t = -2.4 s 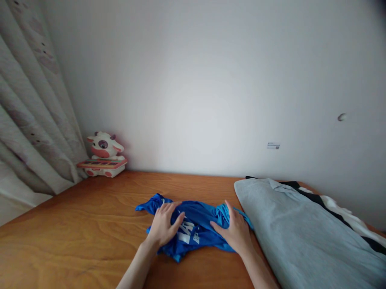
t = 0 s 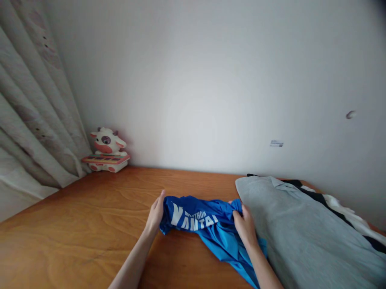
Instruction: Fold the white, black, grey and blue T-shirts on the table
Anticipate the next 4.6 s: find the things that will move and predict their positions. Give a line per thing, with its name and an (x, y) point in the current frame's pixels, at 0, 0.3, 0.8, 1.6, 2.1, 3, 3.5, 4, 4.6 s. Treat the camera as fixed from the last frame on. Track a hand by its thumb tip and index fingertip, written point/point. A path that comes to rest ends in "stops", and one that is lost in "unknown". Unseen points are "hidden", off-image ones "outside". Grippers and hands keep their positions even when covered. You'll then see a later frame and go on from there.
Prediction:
blue T-shirt: (211, 227) (209, 232) (210, 230) (215, 232) (212, 245) (209, 229) (208, 230) (201, 226) (207, 226)
left hand: (170, 194)/(170, 201) (181, 217)/(183, 211) (176, 214)/(175, 215) (170, 203)/(170, 199) (167, 203)/(166, 217) (197, 227)/(198, 215) (197, 227)/(198, 215) (164, 209)/(173, 197) (204, 238)/(207, 232)
right hand: (232, 207)/(230, 203) (215, 214)/(219, 211) (219, 216)/(224, 221) (238, 204)/(236, 198) (221, 235)/(222, 235) (219, 216)/(218, 210) (219, 217)/(217, 210) (231, 212)/(227, 206) (218, 216)/(216, 212)

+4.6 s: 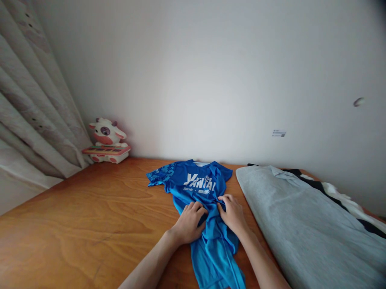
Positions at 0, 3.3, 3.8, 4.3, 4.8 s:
blue T-shirt: (209, 212) (193, 242) (194, 242) (191, 243) (167, 240)
left hand: (207, 222)/(209, 217) (107, 224)/(109, 229) (124, 257)/(133, 251) (162, 208)/(162, 197) (136, 213)/(133, 198)
right hand: (219, 203)/(217, 199) (312, 276)/(300, 272) unknown

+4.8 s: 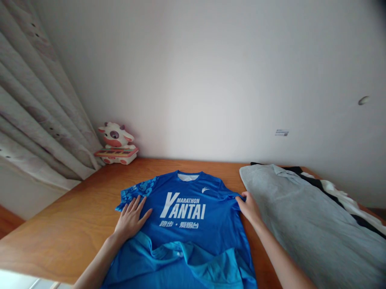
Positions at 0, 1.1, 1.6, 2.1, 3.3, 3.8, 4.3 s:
blue T-shirt: (180, 233) (197, 233) (192, 229) (190, 230) (183, 225) stops
left hand: (151, 210)/(146, 197) (205, 219)/(202, 200) (199, 201)/(193, 188) (198, 202)/(193, 188) (226, 197)/(226, 195) (219, 196)/(210, 188) (210, 190)/(208, 185)
right hand: (237, 196)/(238, 195) (224, 192)/(226, 187) (227, 191)/(227, 188) (247, 209)/(255, 203) (249, 201)/(250, 200) (234, 213)/(227, 203) (237, 212)/(230, 204)

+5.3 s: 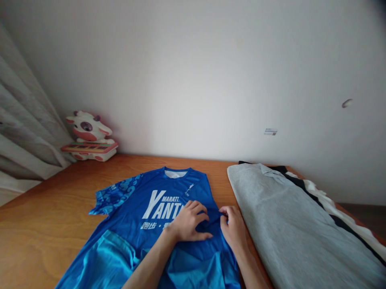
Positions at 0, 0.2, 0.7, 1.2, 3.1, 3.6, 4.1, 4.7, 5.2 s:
blue T-shirt: (158, 236) (158, 235) (157, 236) (158, 236) (180, 247) (178, 250) (178, 250) (172, 246) (172, 247)
left hand: (212, 236)/(212, 224) (210, 226)/(213, 227) (200, 209)/(194, 194) (205, 212)/(197, 194) (123, 195)/(115, 196) (132, 182)/(130, 178) (141, 226)/(146, 207) (134, 222)/(140, 218) (140, 216)/(146, 212)

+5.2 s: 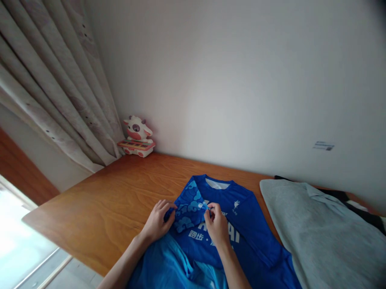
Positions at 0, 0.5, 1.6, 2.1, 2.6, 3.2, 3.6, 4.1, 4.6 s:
blue T-shirt: (201, 246) (201, 241) (204, 244) (201, 244) (199, 245) (200, 244) (200, 245) (201, 245) (209, 239)
left hand: (174, 209)/(179, 207) (198, 192)/(197, 183) (190, 197)/(190, 198) (177, 218)/(180, 218) (171, 214)/(175, 209) (168, 213)/(170, 209) (174, 214)/(172, 216) (195, 203)/(196, 192) (198, 203)/(197, 191)
right hand: (207, 209)/(208, 207) (206, 206)/(204, 204) (209, 220)/(205, 212) (203, 224)/(199, 210) (203, 223)/(198, 216) (203, 222)/(200, 210) (205, 222)/(201, 213) (203, 221)/(202, 208) (234, 208)/(237, 198)

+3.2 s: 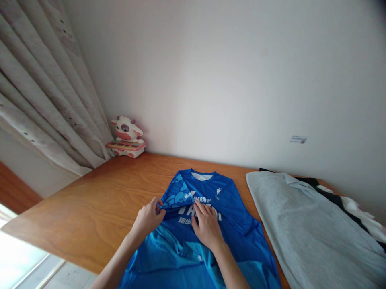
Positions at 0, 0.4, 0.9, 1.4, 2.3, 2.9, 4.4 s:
blue T-shirt: (191, 234) (191, 235) (192, 235) (199, 229) stops
left hand: (160, 210)/(162, 207) (166, 211)/(165, 213) (186, 198)/(187, 189) (190, 199)/(189, 188) (192, 190)/(189, 180) (187, 193)/(189, 187) (143, 213)/(144, 206)
right hand: (194, 215)/(191, 204) (196, 215)/(193, 207) (194, 214)/(193, 203) (223, 200)/(225, 191) (219, 200)/(227, 189) (221, 200)/(224, 200) (270, 260)/(266, 264)

